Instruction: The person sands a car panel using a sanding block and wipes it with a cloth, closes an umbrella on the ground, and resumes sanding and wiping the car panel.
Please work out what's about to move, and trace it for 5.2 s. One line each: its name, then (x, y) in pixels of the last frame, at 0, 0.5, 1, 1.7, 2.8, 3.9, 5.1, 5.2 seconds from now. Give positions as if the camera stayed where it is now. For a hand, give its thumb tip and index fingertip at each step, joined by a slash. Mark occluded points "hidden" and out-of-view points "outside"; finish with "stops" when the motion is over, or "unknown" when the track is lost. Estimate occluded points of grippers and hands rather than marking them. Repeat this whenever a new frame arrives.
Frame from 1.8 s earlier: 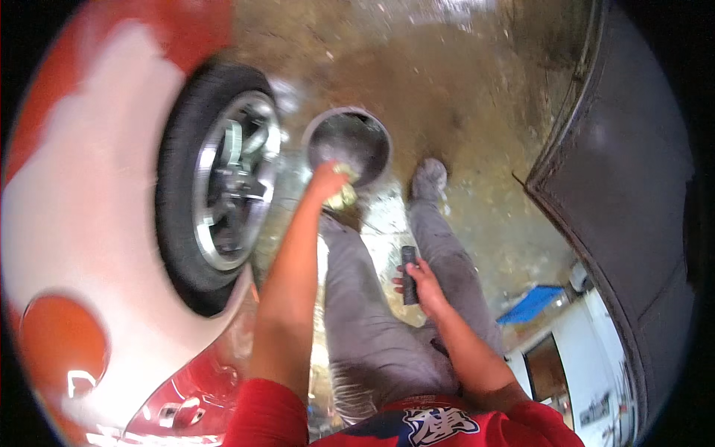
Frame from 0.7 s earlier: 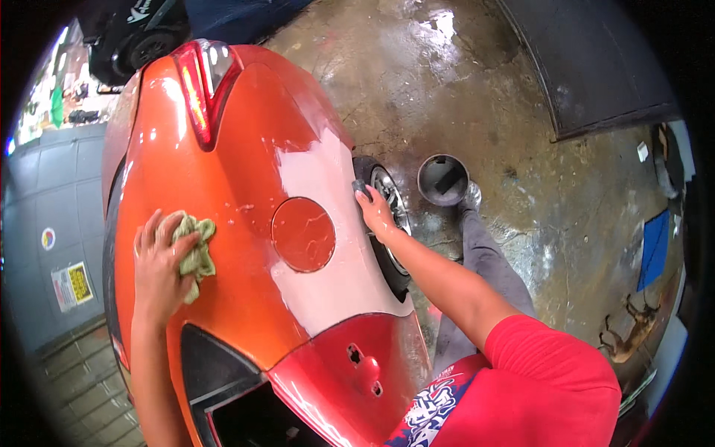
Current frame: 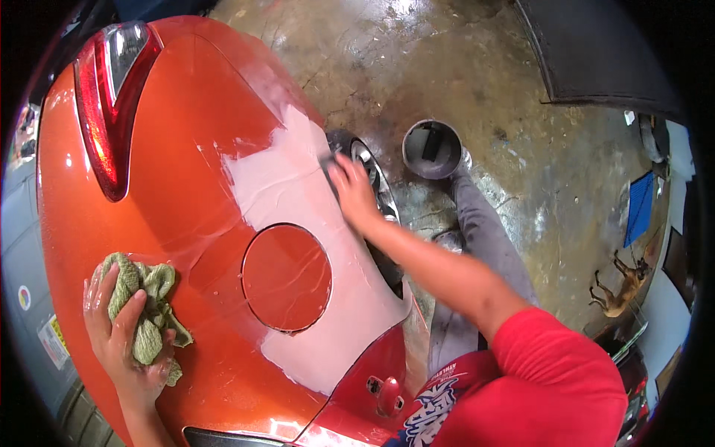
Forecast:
green cloth: (150, 307) (147, 308) (149, 310) (148, 305) (145, 309) (141, 320) (145, 330) (143, 329)
black sanding block: (333, 173) (327, 154) (329, 189) (334, 155) (340, 158) (319, 206) (325, 182) (324, 168)
left hand: (162, 331)/(138, 293) (161, 330)/(137, 295) (164, 339)/(141, 301) (166, 340)/(141, 300) (172, 352)/(145, 308) (156, 355)/(133, 305) (157, 362)/(127, 324) (157, 360)/(127, 322)
right hand: (332, 172)/(338, 157) (332, 154)/(338, 147) (329, 189)/(332, 171) (333, 155)/(338, 145) (335, 144)/(338, 138) (319, 200)/(327, 186) (319, 169)/(331, 161) (319, 155)/(330, 151)

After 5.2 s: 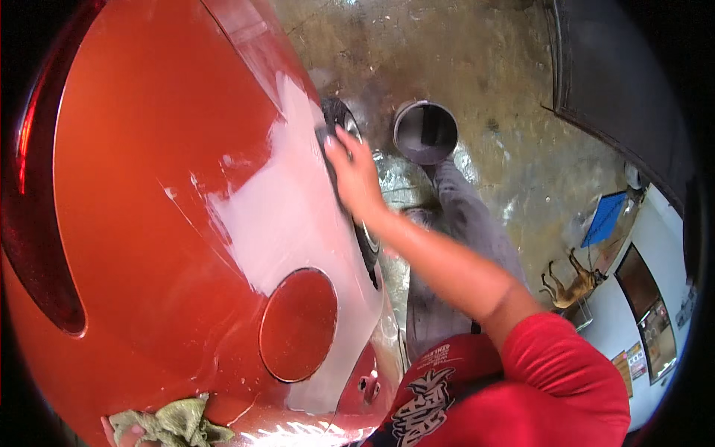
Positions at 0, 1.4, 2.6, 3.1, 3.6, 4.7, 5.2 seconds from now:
green cloth: (173, 426) (170, 417) (167, 412) (185, 413) (181, 417) (160, 398) (170, 409)
black sanding block: (328, 156) (339, 173) (333, 134) (348, 185) (352, 179) (344, 167) (332, 178)
left hand: outside/(161, 435) (188, 440)/(155, 426) (177, 442)/(153, 428) outside/(191, 446) outside/(174, 438) (162, 416)/(149, 412) (172, 424)/(159, 423)
right hand: (328, 143)/(337, 132) (342, 174)/(349, 158) (336, 125)/(342, 117) (343, 170)/(346, 150) (347, 163)/(350, 144) (346, 166)/(352, 147) (335, 184)/(339, 163)

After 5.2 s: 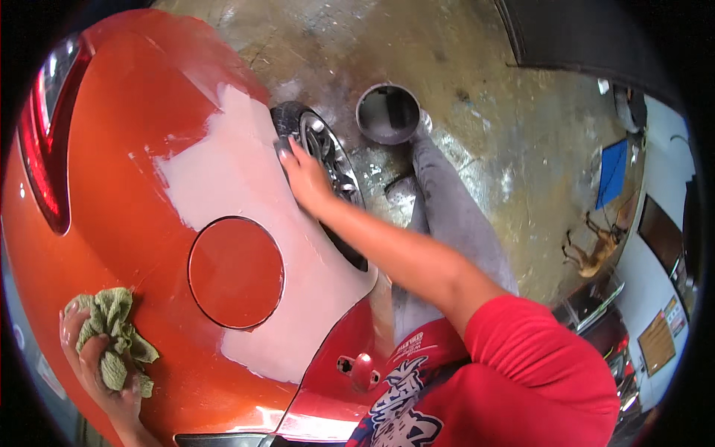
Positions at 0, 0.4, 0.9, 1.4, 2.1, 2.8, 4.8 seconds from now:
black sanding block: (284, 158) (279, 140) (281, 165) (274, 132) (292, 175) (309, 192) (309, 150)
left hand: (116, 356)/(101, 344) (125, 349)/(104, 344) (130, 356)/(105, 346) (127, 359)/(105, 352) (133, 362)/(107, 348) (147, 369)/(107, 351) unknown
right hand: (284, 160)/(290, 145) (278, 139)/(284, 127) (278, 160)/(288, 140) (271, 121)/(280, 109) (287, 167)/(292, 149) (301, 179)/(307, 161) (300, 142)/(301, 128)

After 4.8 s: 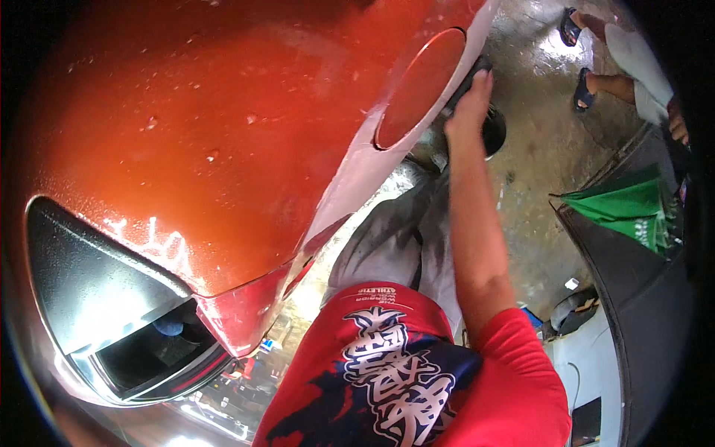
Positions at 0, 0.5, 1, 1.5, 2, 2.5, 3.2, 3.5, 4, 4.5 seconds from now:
black sanding block: (465, 87) (448, 100) (434, 111) (437, 88) (452, 58) (453, 64) (459, 60) (438, 78) (457, 60) (473, 47)
right hand: (478, 81)/(475, 72) (464, 90)/(469, 83) (468, 80)/(469, 74) (454, 80)/(459, 74) (469, 46)/(465, 46) (467, 56)/(469, 51) (475, 49)/(476, 45) (460, 61)/(466, 55) (477, 49)/(479, 43) (487, 41)/(483, 37)

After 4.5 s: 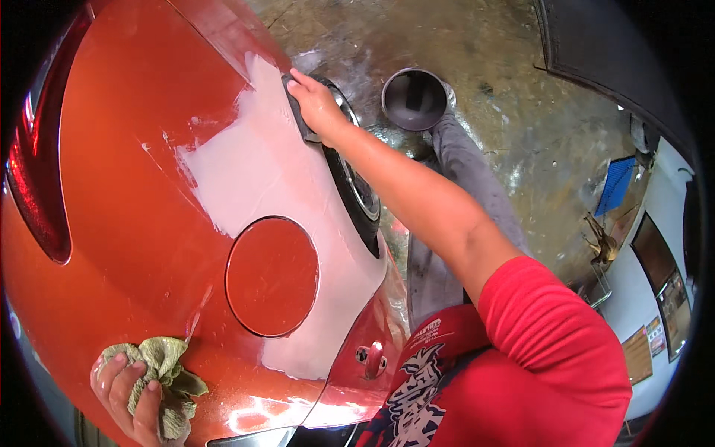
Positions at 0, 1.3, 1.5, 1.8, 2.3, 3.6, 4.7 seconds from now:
green cloth: (165, 380) (176, 361) (167, 372) (164, 367) (160, 361) (290, 212) hidden
black sanding block: (297, 108) (321, 122) (315, 163) (308, 140) (330, 164) (585, 61) hidden
left hand: (171, 397)/(146, 386) (200, 386)/(176, 376) (196, 396)/(168, 387) (188, 386)/(166, 382) (184, 380)/(161, 377) (294, 220)/(272, 216) unknown
right hand: (292, 96)/(293, 83) (317, 113)/(317, 95) (308, 144)/(306, 120) (305, 128)/(305, 107) (319, 144)/(321, 124) (589, 41)/(588, 32) unknown

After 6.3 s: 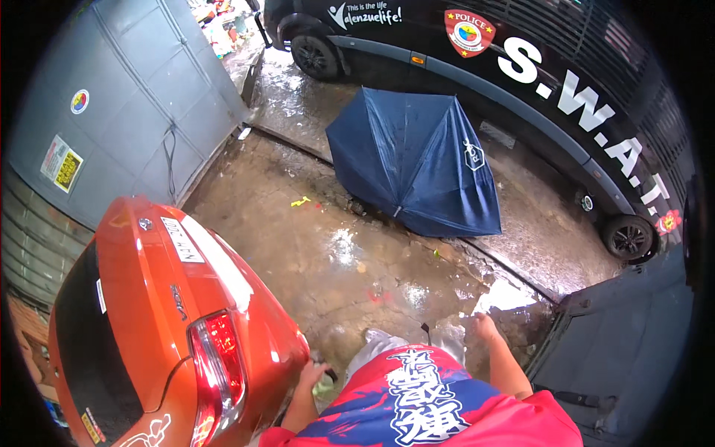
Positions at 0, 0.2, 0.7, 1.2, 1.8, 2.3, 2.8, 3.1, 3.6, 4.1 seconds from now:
green cloth: (323, 386) (315, 349) hidden hidden hidden hidden hidden hidden hidden hidden
black sanding block: (328, 372) (315, 331) hidden hidden hidden hidden hidden hidden hidden hidden
blue umbrella: (416, 162) (416, 162) (416, 162) (416, 162) (421, 169) (432, 126) (490, 156) (518, 179) (525, 198) (522, 192)
left hand: (327, 374)/(319, 369) (323, 333)/(313, 333) (343, 392)/(333, 395) (356, 346)/(343, 362) (357, 344)/(342, 363) (356, 344)/(340, 352) (363, 334)/(346, 333) (365, 341)/(346, 339) (379, 330)/(358, 331) (400, 312)/(375, 317)
right hand: (469, 327)/(470, 323) (468, 331)/(472, 332) (436, 291)/(440, 292) (396, 232)/(399, 231) (398, 211)/(398, 211) (450, 134)/(448, 134) (530, 172)/(525, 172) (562, 182)/(559, 183) (561, 173)/(561, 176) (557, 169)/(558, 174)

